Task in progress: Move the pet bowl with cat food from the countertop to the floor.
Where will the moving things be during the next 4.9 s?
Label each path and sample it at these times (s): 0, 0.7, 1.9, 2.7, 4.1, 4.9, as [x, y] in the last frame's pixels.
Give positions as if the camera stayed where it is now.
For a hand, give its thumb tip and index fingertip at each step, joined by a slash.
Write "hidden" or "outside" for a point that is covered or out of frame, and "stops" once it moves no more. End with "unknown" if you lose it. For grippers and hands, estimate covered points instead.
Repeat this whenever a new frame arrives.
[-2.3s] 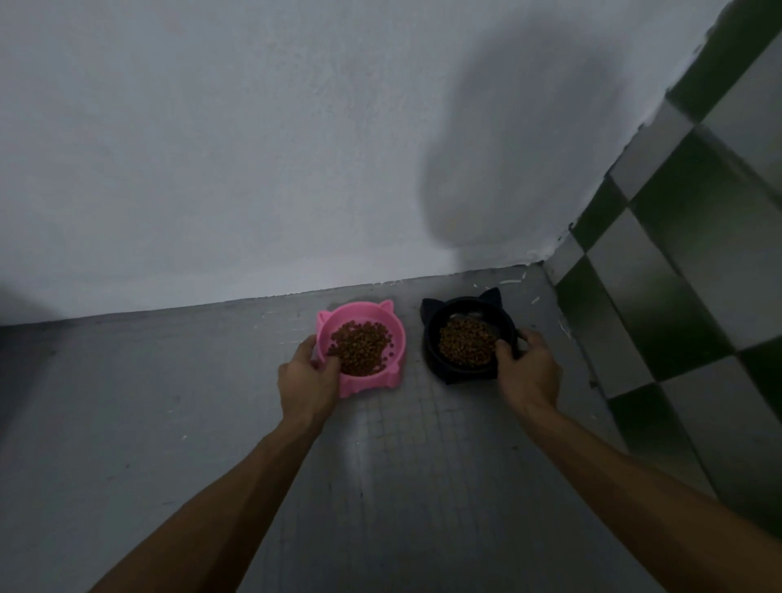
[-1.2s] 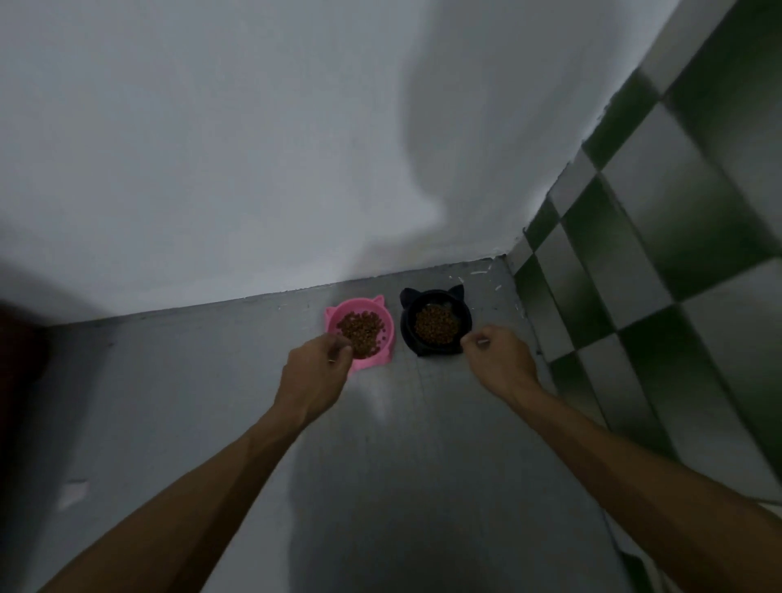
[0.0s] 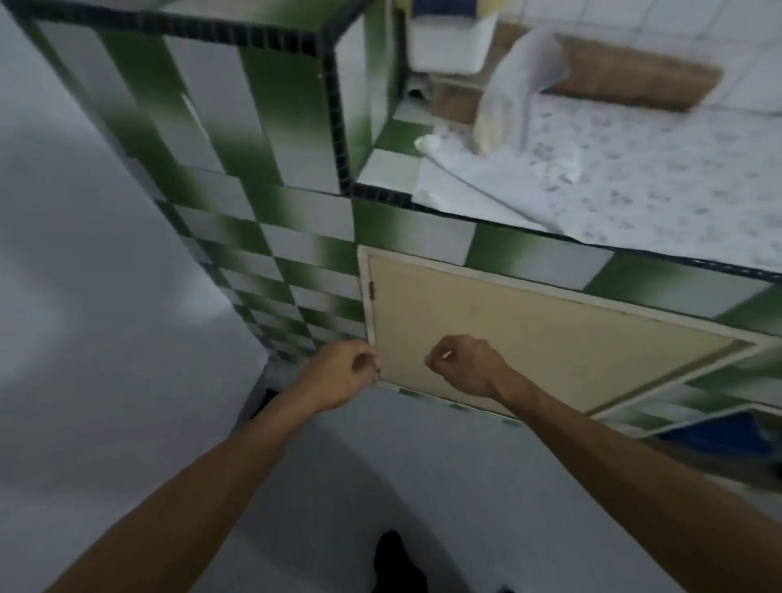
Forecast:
left hand: [376, 360]/[378, 362] outside outside outside outside outside
right hand: [425, 355]/[430, 360] outside outside outside outside outside

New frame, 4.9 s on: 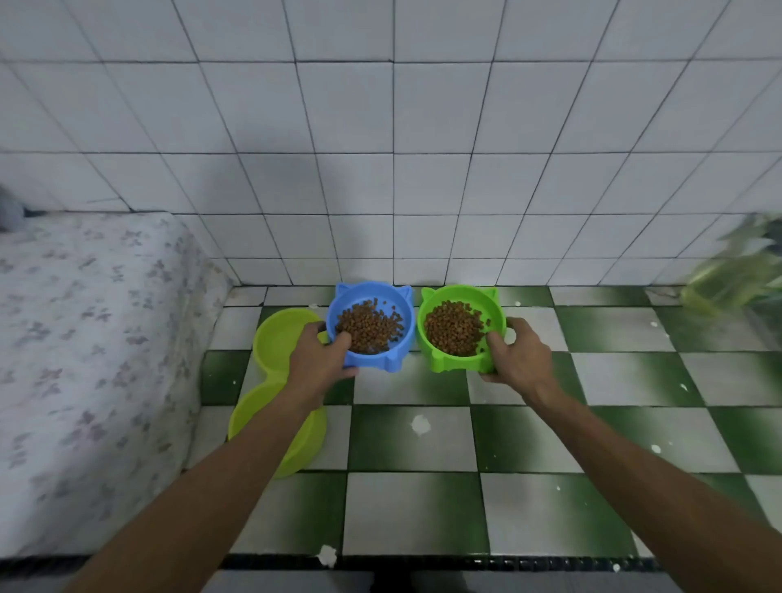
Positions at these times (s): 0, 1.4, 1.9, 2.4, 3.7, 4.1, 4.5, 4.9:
blue cat-ear pet bowl: [370, 325] outside outside outside outside outside outside outside
green cat-ear pet bowl: [459, 326] outside outside outside outside outside outside outside
left hand: [348, 334]/[332, 325] outside outside outside outside outside outside outside
right hand: [490, 332]/[498, 322] outside outside outside outside outside outside outside

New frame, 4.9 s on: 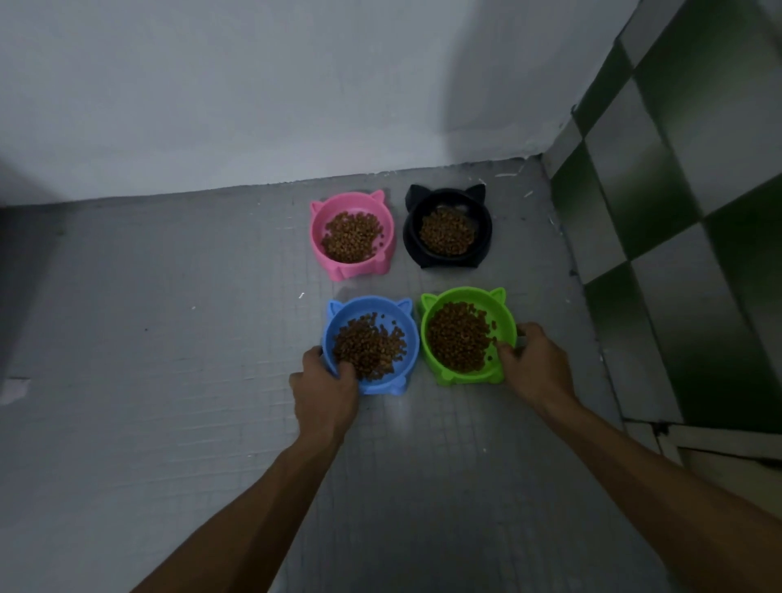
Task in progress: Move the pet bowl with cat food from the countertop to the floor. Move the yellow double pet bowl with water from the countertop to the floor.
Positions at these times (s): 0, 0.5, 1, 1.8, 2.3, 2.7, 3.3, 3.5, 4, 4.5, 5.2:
blue cat-ear pet bowl: [371, 345] [370, 349] [378, 364] stops
green cat-ear pet bowl: [467, 334] [466, 336] [481, 349] stops
left hand: [349, 360]/[331, 352] [349, 366]/[324, 364] [333, 412]/[345, 413] unknown
right hand: [499, 343]/[512, 335] [497, 343]/[517, 330] [546, 412]/[535, 391] unknown

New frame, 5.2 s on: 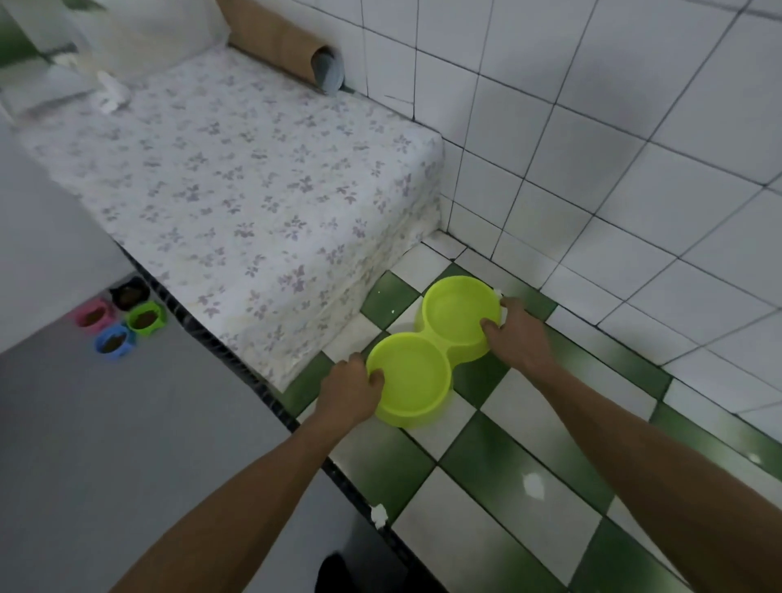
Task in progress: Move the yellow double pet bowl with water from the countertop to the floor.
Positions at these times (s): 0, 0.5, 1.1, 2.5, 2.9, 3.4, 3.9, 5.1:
yellow double pet bowl: [435, 346] [436, 346] [437, 337] [323, 418] [191, 500] outside outside outside
left hand: [379, 368]/[359, 372] [376, 357]/[365, 363] [373, 341]/[368, 357] [219, 440]/[228, 453] [47, 553]/[76, 559] outside outside outside
right hand: [485, 321]/[503, 305] [487, 325]/[497, 317] [493, 314]/[502, 305] [376, 404]/[402, 372] [234, 484]/[277, 438] outside/[65, 500] outside outside

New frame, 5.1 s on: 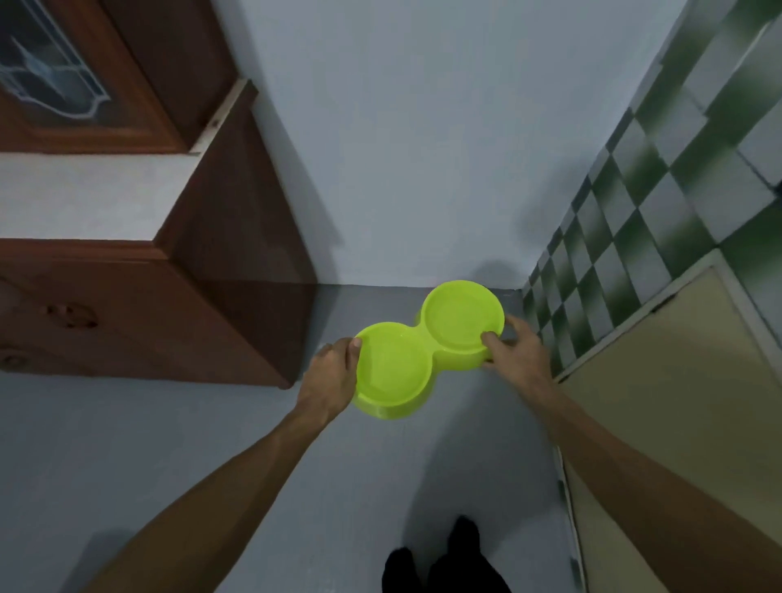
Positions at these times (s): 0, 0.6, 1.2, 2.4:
yellow double pet bowl: [428, 345] [410, 260] [393, 283] [402, 322]
left hand: [355, 338]/[356, 346] [361, 268]/[362, 283] [360, 295]/[360, 301] [383, 334]/[384, 338]
right hand: [483, 335]/[495, 318] [446, 243]/[446, 239] [417, 267]/[418, 258] [416, 303]/[414, 301]

